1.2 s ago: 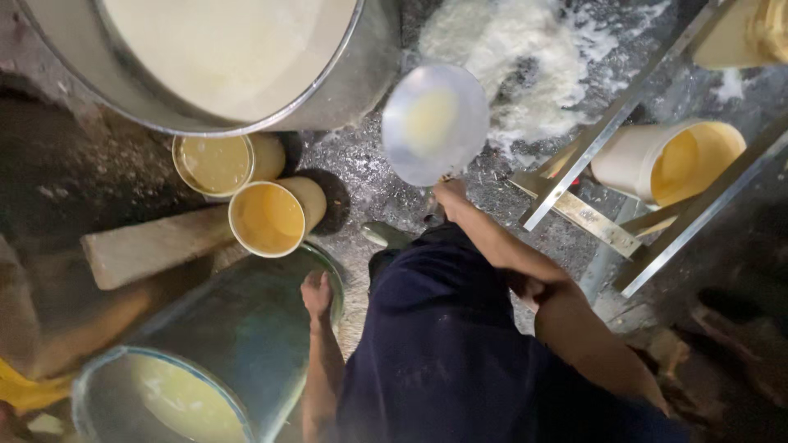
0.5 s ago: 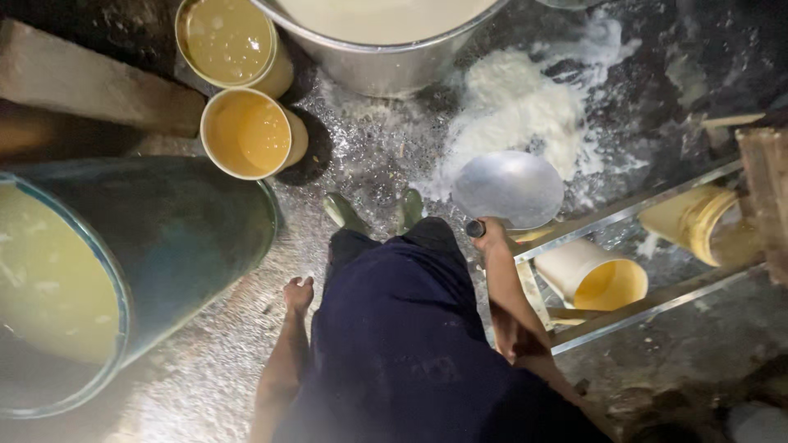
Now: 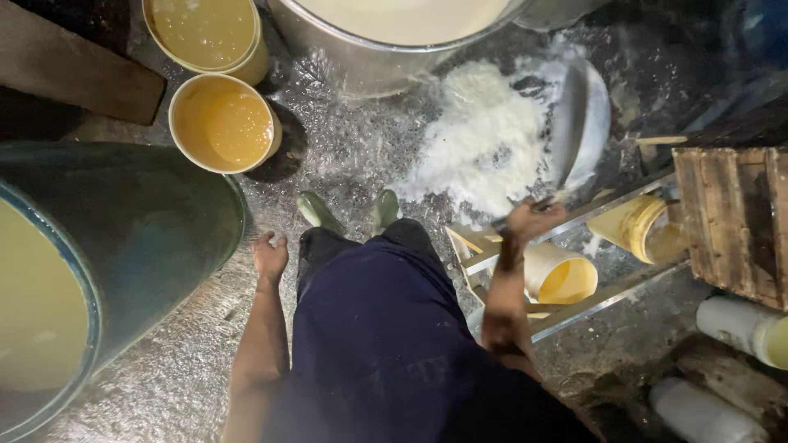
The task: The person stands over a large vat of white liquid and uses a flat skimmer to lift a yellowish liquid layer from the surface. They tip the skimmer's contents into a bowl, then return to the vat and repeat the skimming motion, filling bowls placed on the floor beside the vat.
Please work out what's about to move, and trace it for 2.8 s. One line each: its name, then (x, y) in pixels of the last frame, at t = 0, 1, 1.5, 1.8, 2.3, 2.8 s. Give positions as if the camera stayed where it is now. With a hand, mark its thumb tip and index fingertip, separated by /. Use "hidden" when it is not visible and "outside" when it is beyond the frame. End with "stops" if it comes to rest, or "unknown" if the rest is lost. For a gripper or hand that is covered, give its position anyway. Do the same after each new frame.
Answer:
round metal skimmer with black handle: (579, 126) outside outside outside outside outside
left hand: (287, 228)/(271, 222) (207, 206)/(210, 214) (220, 183)/(221, 194) (195, 152)/(189, 168) (209, 158)/(211, 163) (225, 229)/(215, 237)
right hand: (538, 194)/(554, 194) outside outside unknown

